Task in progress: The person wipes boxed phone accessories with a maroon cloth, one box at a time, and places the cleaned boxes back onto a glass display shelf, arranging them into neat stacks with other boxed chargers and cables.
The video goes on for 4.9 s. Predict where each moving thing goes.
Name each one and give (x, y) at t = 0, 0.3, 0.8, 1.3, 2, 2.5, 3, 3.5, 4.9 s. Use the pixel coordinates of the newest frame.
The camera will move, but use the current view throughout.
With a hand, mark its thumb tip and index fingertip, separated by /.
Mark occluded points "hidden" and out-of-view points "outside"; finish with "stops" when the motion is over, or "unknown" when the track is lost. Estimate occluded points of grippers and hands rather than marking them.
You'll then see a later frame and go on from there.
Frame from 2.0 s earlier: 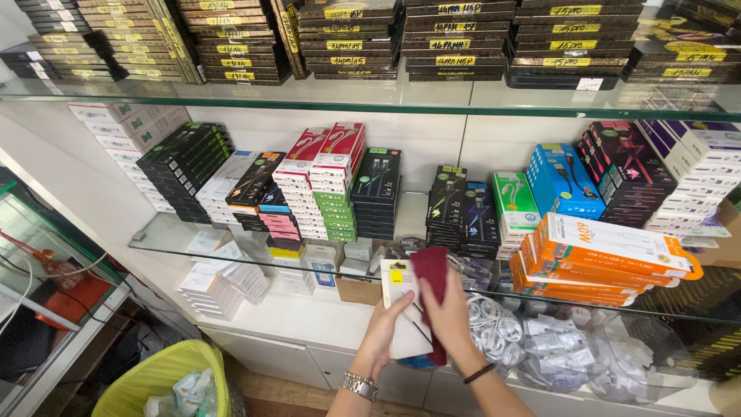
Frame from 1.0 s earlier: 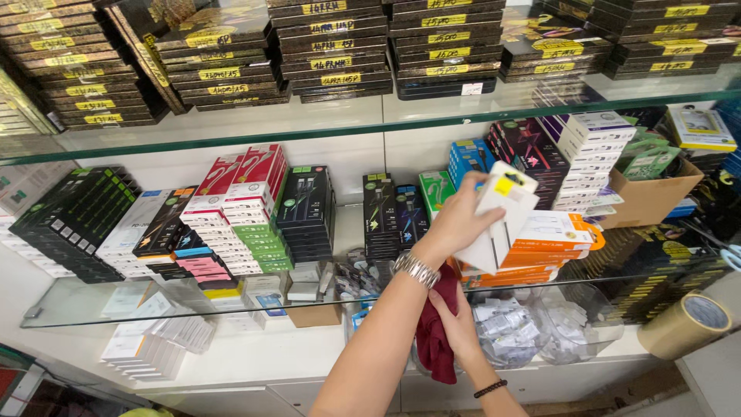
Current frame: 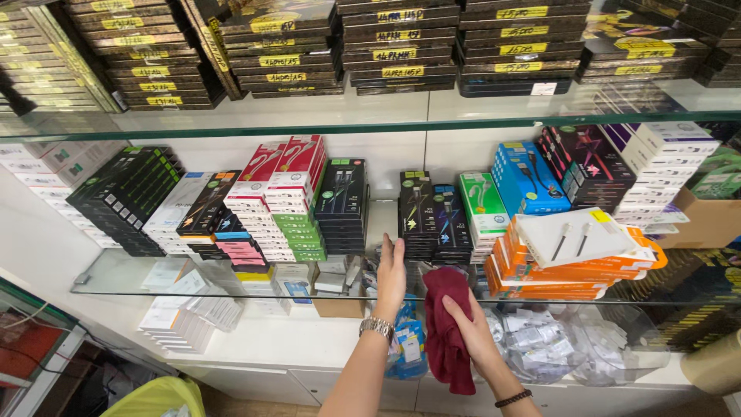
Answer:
maroon cloth: (447, 324) (382, 258) (405, 262) (397, 273) (432, 292) (429, 284) (424, 276) (421, 312) (375, 266)
stack of wide black and green cable boxes: (342, 203) (342, 203) (342, 203) (342, 203) (359, 203) (353, 228) (350, 240) (348, 247) (233, 263)
left hand: (397, 242)/(383, 234) (337, 257)/(351, 252) (357, 273)/(354, 260) (358, 262)/(340, 255) (394, 251)/(330, 236) (386, 276)/(318, 262) (329, 280)/(346, 276) (291, 257)/(306, 256) (266, 299)/(266, 305)
right hand: (447, 298)/(447, 282) (375, 247)/(392, 222) (378, 250)/(384, 230) (382, 280)/(379, 254) (435, 308)/(432, 286) (436, 303)/(435, 283) (429, 297)/(428, 277) (408, 262)/(398, 262) (341, 279)/(344, 244)

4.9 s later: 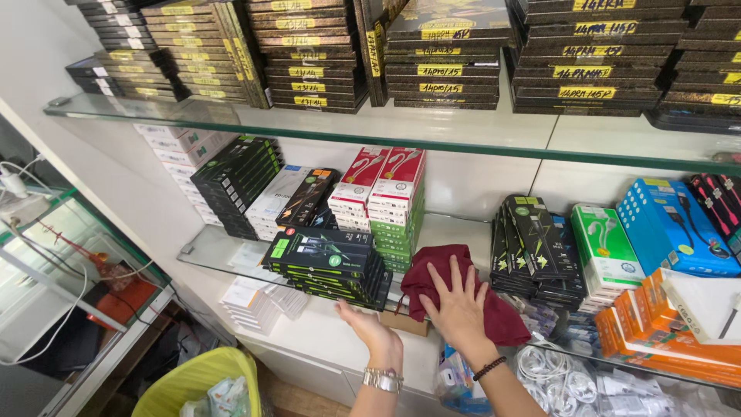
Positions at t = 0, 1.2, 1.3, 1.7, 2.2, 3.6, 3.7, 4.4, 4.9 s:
maroon cloth: (454, 290) (459, 287) (446, 287) (443, 283) (443, 283) (466, 268) (470, 292) outside (594, 414)
white cable box with yellow sticker: (709, 307) (709, 307) (709, 307) (709, 307) (709, 307) (709, 307) (709, 307) outside (605, 351)
left hand: (343, 303)/(337, 307) (447, 266)/(432, 237) (464, 261)/(452, 243) (506, 244)/(492, 248) (517, 244)/(505, 241) (443, 282)/(429, 254) (442, 280)/(430, 254) (725, 351)/(670, 265) (593, 415)/(546, 335)
right hand: (422, 299)/(429, 262) (446, 305)/(449, 270) (475, 301)/(480, 276) (542, 276)/(565, 254) (520, 266)/(549, 249) (437, 265)/(444, 240) (438, 286)/(441, 258) (586, 401)/(585, 366) (608, 382)/(604, 352)

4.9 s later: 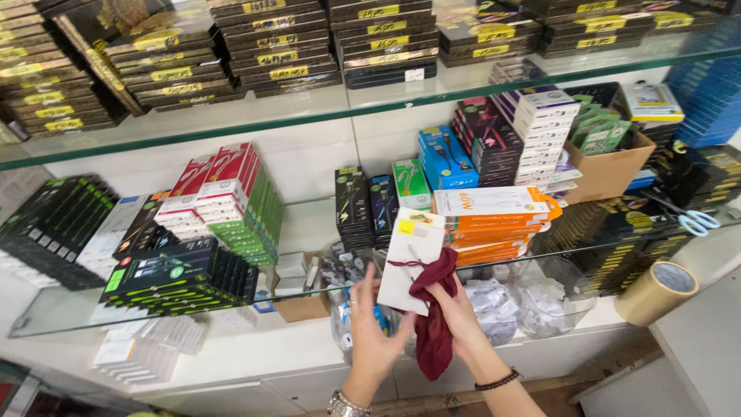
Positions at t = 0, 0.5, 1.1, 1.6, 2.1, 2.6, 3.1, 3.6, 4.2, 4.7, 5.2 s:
maroon cloth: (434, 313) (361, 308) (357, 287) (367, 323) (364, 306) (377, 309) (401, 312) (448, 314) (402, 304) (359, 275) (376, 272)
white cable box with yellow sticker: (411, 261) (320, 282) (369, 336) (311, 291) (308, 247) (296, 229) (288, 225) stops
white and orange 60W cable box: (492, 202) (492, 202) (492, 202) (492, 202) (492, 202) (492, 202) (492, 202) (486, 200) (345, 282) (352, 330) (330, 302)
left hand: (409, 309)/(368, 264) (307, 284)/(339, 270) (342, 298)/(355, 288) (293, 274)/(308, 267) (307, 254)/(283, 237) (327, 249)/(318, 227) (366, 217)/(353, 192) (464, 229)/(445, 186) (337, 276)/(343, 262) (343, 289)/(357, 283) (346, 296)/(342, 289)
right hand: (429, 284)/(429, 265) (351, 336)/(337, 301) (363, 301)/(361, 275) (363, 319)/(360, 291) (362, 293)/(367, 272) (378, 291)/(383, 274) (406, 300)/(406, 280) (470, 303)/(459, 291) (370, 285)/(379, 260) (358, 280)/(352, 246) (364, 259)/(367, 246)

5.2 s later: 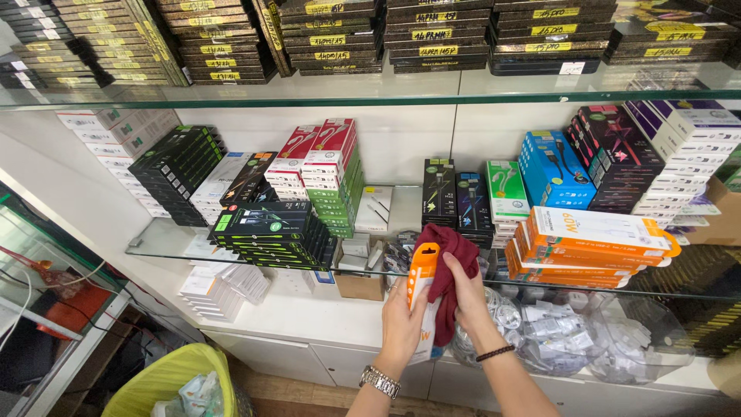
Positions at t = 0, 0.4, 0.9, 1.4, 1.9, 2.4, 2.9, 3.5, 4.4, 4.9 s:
maroon cloth: (450, 272) (428, 307) (461, 313) (464, 307) (511, 323) (485, 296) (425, 275) (446, 256) (414, 278) (448, 294)
white and orange 60W cable box: (423, 292) (381, 240) (405, 212) (409, 207) stops
white and orange 60W cable box: (600, 232) (600, 232) (600, 232) (600, 232) (606, 235) (475, 238) (410, 239) (424, 261) (367, 243) (399, 213)
left hand: (423, 289)/(419, 281) (380, 257)/(364, 243) (412, 236)/(403, 223) (424, 257)/(415, 230) (561, 252)/(547, 197) (462, 306)/(442, 263) (382, 232)/(418, 228) (429, 280)/(430, 261) (364, 238)/(365, 227) (393, 228)/(379, 213)
right hand: (444, 257)/(447, 244) (420, 282)/(426, 269) (466, 292)/(469, 284) (473, 286)/(474, 277) (530, 293)/(515, 286) (483, 272)/(482, 256) (413, 276)/(416, 238) (440, 234)/(442, 217) (397, 282)/(407, 250) (444, 277)/(458, 265)

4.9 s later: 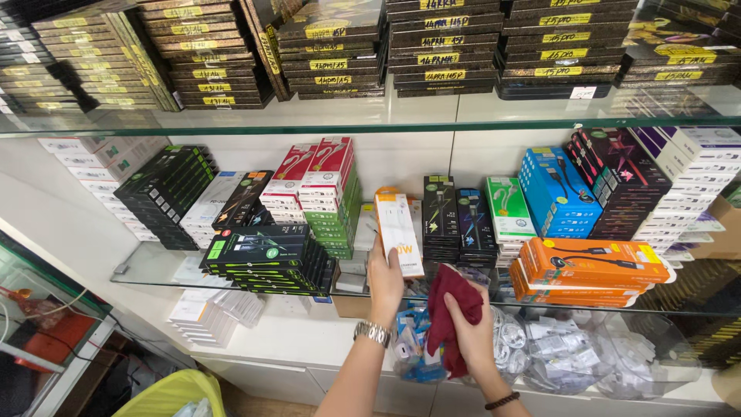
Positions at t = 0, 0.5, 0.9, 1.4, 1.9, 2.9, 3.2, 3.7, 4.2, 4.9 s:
maroon cloth: (452, 315) (463, 319) (501, 348) (480, 324) (411, 324) (414, 315) (426, 317) (454, 322) (481, 354) (484, 356)
orange box with black cable picture: (595, 259) (595, 259) (608, 262) (471, 261) (391, 278) (378, 289) (386, 256) (406, 223) stops
left hand: (393, 247)/(378, 231) (408, 229)/(387, 211) (565, 284)/(546, 232) (460, 322)/(442, 286) (367, 280)/(405, 266) (372, 278)/(374, 262) (384, 273)/(374, 259) (407, 218)/(388, 203) (550, 276)/(537, 235) (550, 284)/(535, 235)
right hand: (447, 297)/(460, 283) (462, 299)/(474, 285) (504, 313)/(496, 300) (480, 290)/(475, 274) (397, 323)/(402, 283) (400, 297)/(403, 275) (410, 293)/(417, 272) (444, 301)/(450, 283) (475, 313)/(475, 298) (490, 316)/(478, 308)

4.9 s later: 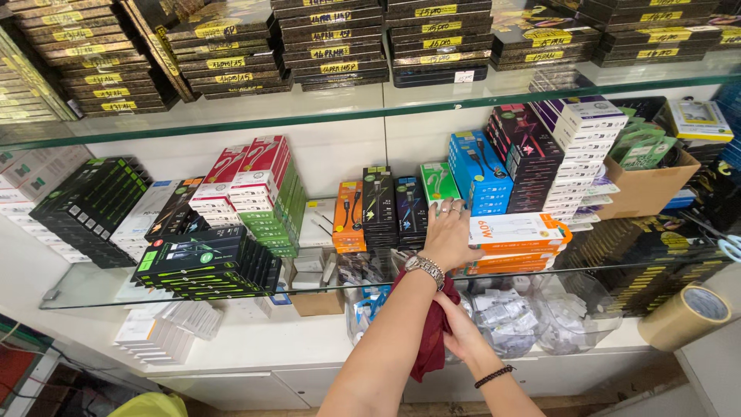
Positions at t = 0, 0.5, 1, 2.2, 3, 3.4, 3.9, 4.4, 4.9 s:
maroon cloth: (431, 330) (426, 316) (433, 304) (378, 291) (394, 323) (397, 300) (442, 352) (445, 319) (366, 310)
white and orange 60W cable box: (515, 229) (516, 230) (415, 232) (352, 288) (333, 209) (355, 206) (348, 204) stops
orange box with black cable picture: hidden hidden (503, 236) (503, 236) (503, 236) (503, 236) (516, 239) (446, 250) (328, 272)
left hand: (482, 255)/(467, 213) (488, 257)/(469, 216) (421, 283)/(380, 237) (363, 299)/(358, 281) (328, 219)/(312, 207) (356, 206)/(337, 192) (481, 274)/(487, 236) (430, 303)/(432, 265) (328, 272)/(335, 259)
right hand: (433, 292)/(423, 286) (438, 291)/(425, 288) (451, 278)/(432, 271) (363, 257)/(361, 245) (378, 298)/(382, 284) (387, 282)/(392, 268) (434, 308)/(434, 298) (453, 289)/(438, 278) (352, 316)/(361, 283)

